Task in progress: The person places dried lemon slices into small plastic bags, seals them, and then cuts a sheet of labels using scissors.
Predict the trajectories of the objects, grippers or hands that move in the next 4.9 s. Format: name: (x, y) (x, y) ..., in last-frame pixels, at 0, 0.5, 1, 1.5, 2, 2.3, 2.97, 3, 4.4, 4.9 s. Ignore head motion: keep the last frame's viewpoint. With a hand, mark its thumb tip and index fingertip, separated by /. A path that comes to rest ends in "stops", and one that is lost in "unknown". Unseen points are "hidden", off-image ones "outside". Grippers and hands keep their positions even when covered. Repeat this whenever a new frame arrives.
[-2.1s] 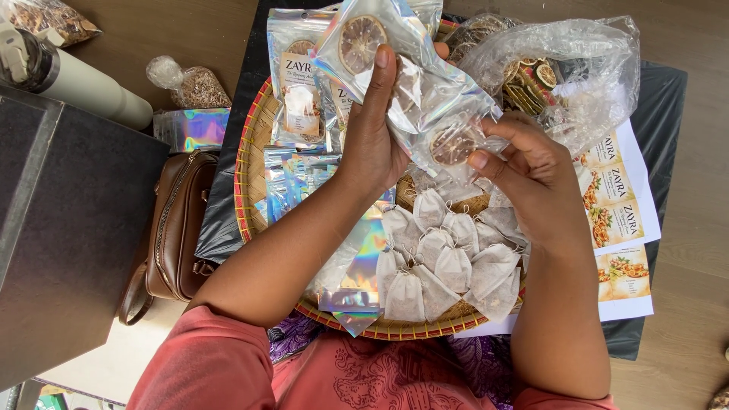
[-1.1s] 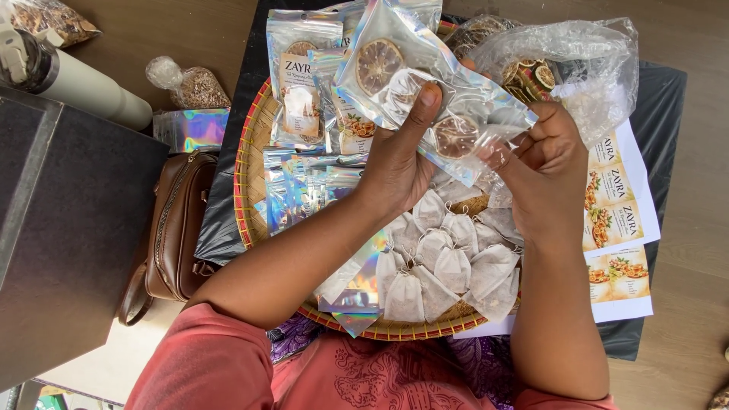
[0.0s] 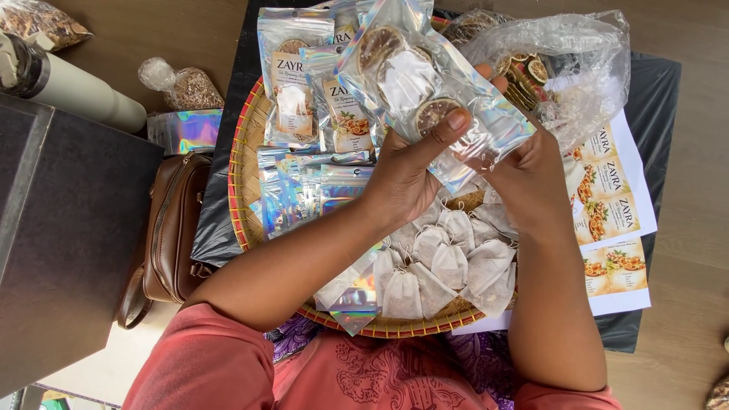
holographic pouch with dried lemon slices: (428, 91) (439, 100) (434, 87) (444, 85) (450, 94) (454, 94) (429, 86) (428, 86) (468, 155) (469, 164)
left hand: (463, 124)/(477, 76) (477, 149)/(476, 119) (462, 130)/(470, 111) (455, 163)/(466, 112) (469, 173)/(479, 128) (471, 173)/(481, 130) (462, 150)/(460, 111) (462, 149)/(461, 110) (464, 124)/(470, 124) (468, 130)/(473, 130)
right hand: (468, 154)/(478, 110) (488, 129)/(512, 141) (450, 149)/(504, 97) (489, 142)/(503, 87) (511, 120)/(530, 124) (505, 123)/(542, 117) (505, 112)/(535, 125) (504, 112)/(534, 127) (491, 147)/(501, 122) (499, 163)/(495, 137)

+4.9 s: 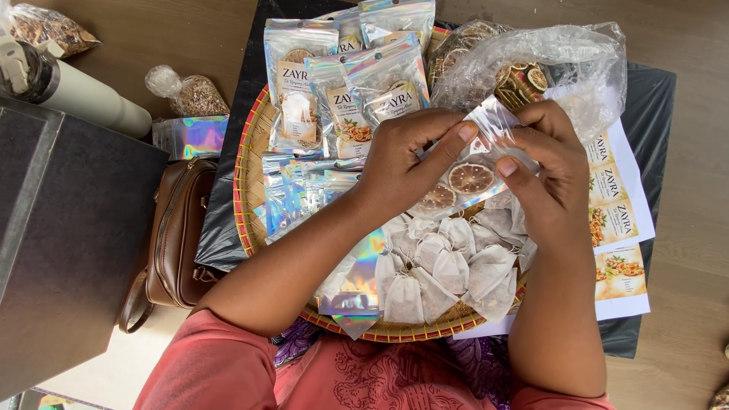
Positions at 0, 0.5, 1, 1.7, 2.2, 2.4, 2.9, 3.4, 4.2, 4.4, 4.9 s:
holographic pouch with dried lemon slices: (469, 169) (464, 158) (445, 170) (417, 219) stops
sheet of ZAYRA labels: (608, 189) (608, 189) (608, 189) (608, 189) (667, 190) (696, 184) outside (615, 116) (479, 56) stops
black and red scissors: (579, 263) (579, 263) (579, 263) (579, 263) (579, 263) (579, 263) (579, 263) (579, 263) (604, 220) (639, 208) (598, 207)
left hand: (469, 134)/(474, 134) (458, 121)/(457, 135) (441, 119)/(452, 127) (497, 189)/(518, 196) (493, 197)/(513, 208) (492, 200)/(513, 208) (486, 189)/(508, 183) (456, 150)/(466, 134) (431, 105)/(432, 89) stops
right hand: (498, 167)/(494, 141) (495, 146)/(515, 136) (704, 140)/(719, 96) (608, 232)/(639, 209) (587, 207)/(647, 196) (597, 199)/(640, 187) (721, 214)/outside (635, 175)/(662, 147) (596, 245)/(608, 216) (631, 239)/(649, 211) (595, 223)/(600, 185)

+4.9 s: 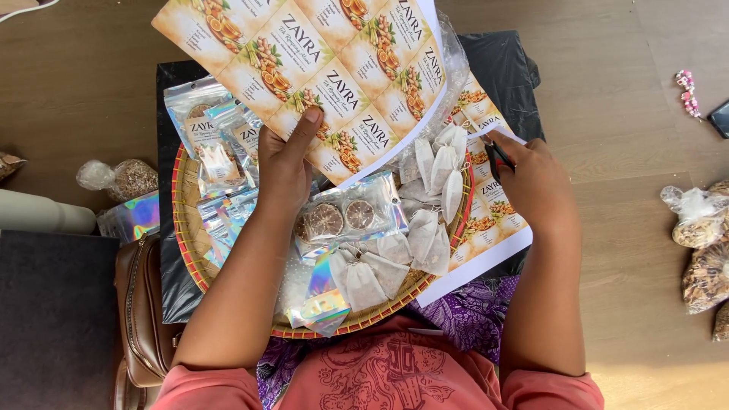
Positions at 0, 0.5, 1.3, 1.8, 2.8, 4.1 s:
sheet of ZAYRA labels: (319, 66) (317, 65) (318, 65) (310, 66) (289, 61) (327, 51)
black and red scissors: (492, 150) (499, 173) (499, 190) (504, 148) (368, 164) (366, 150)
left hand: (312, 117)/(313, 104) (308, 118)/(308, 105) (315, 119)/(315, 105) (309, 119)/(312, 105) (244, 104)/(254, 94) (332, 128)/(341, 122)
right hand: (505, 165)/(496, 132) (519, 192)/(493, 168) (520, 198)/(500, 178) (511, 186)/(500, 146) (387, 202)/(363, 164) (373, 192)/(359, 144)

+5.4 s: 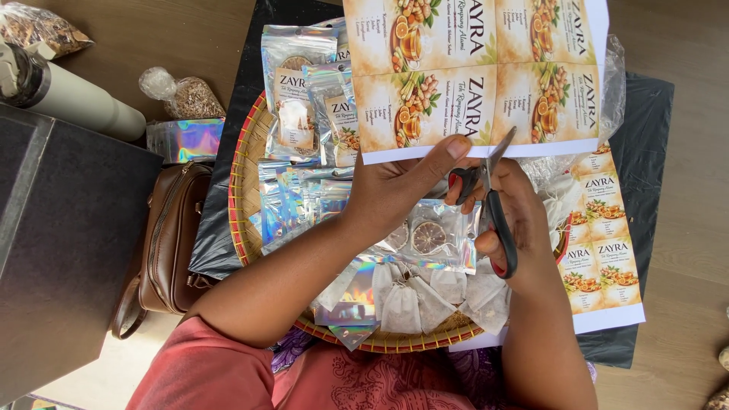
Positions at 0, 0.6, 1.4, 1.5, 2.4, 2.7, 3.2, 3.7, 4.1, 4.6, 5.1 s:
sheet of ZAYRA labels: (484, 57) (451, 86) (422, 118) (422, 118) (420, 121) (431, 123) (436, 123) (441, 123) (445, 126) (451, 129) (455, 130)
black and red scissors: (487, 191) (456, 235) (432, 261) (432, 261) (432, 261) (436, 261) stops
left hand: (455, 153)/(463, 147) (426, 202)/(430, 189) (410, 237)/(412, 211) (408, 237)/(410, 210) (410, 235)/(410, 205) (411, 240)/(414, 213) (411, 239)/(414, 212) (411, 244)/(415, 218) (414, 246)/(417, 214) (415, 250)/(415, 213) (415, 252)/(419, 214)
right hand: (483, 246)/(464, 165) (448, 285)/(449, 207) (421, 302)/(438, 236) (421, 301)/(438, 236) (415, 292)/(441, 235) (420, 294)/(444, 234) (421, 291)/(447, 235) (423, 289)/(453, 233) stops

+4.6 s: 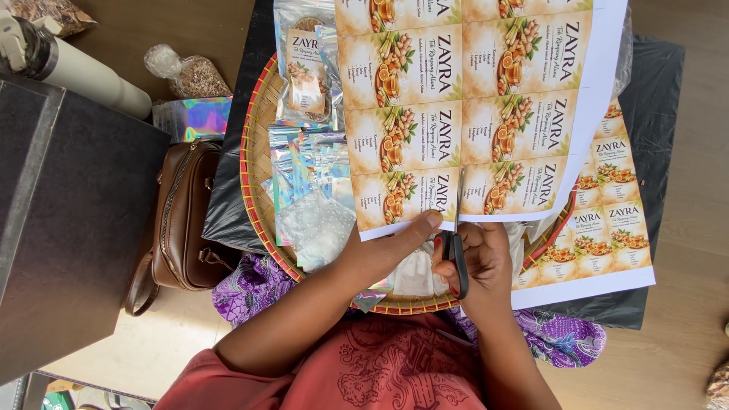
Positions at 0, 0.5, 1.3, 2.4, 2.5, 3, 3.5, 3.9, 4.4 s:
sheet of ZAYRA labels: (465, 100) (468, 102) (469, 101) (469, 103) (476, 105) (515, 122) (467, 134) (455, 104) (387, 101)
black and red scissors: (453, 238) (454, 238) (456, 237) (458, 240) (458, 239) (475, 233) (451, 236) (484, 261) (445, 249)
left hand: (428, 227)/(427, 190) (427, 229)/(430, 192) (424, 227)/(430, 196) (429, 228)/(434, 199) (427, 233)/(432, 196) (436, 238)/(437, 192) (303, 152)/(361, 113) (380, 174)/(379, 149) (414, 209)/(408, 180)
right hand: (439, 264)/(469, 209) (439, 263)/(469, 212) (442, 265)/(473, 208) (439, 268)/(472, 207) (439, 269)/(471, 211) (464, 267)/(462, 222) (439, 266)/(441, 251) (472, 289)/(481, 195) (432, 292)/(456, 195)

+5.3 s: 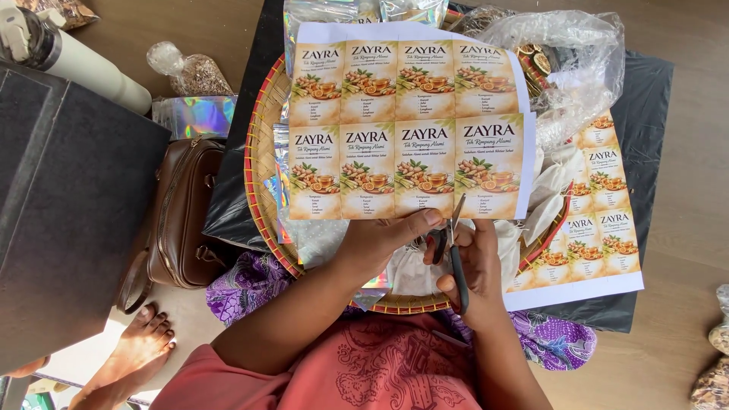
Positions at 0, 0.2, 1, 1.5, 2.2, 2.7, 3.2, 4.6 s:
sheet of ZAYRA labels: (406, 123) (404, 125) (399, 126) (406, 125) (409, 128) (423, 139) stops
left hand: (429, 220)/(437, 206) (423, 234)/(427, 196) (421, 227)/(422, 188) (425, 232)/(429, 195) (434, 230)/(447, 202) (446, 235)/(441, 252) (446, 238)/(446, 255) (438, 243)/(448, 211)
right hand: (441, 286)/(466, 202) (439, 283)/(464, 203) (430, 273)/(466, 204) (435, 267)/(469, 205) (442, 271)/(474, 204) (450, 279)/(483, 199) (449, 275)/(479, 201) (449, 270)/(472, 222)

